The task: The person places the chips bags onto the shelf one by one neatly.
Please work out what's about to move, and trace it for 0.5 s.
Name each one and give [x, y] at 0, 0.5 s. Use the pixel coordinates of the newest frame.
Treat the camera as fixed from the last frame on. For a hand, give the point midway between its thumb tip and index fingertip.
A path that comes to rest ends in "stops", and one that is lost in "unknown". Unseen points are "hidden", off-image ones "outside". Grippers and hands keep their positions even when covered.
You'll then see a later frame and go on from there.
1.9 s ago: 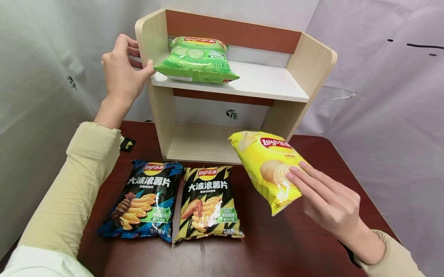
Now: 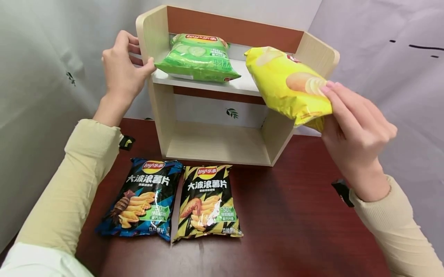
right hand: [332, 92] [302, 90]

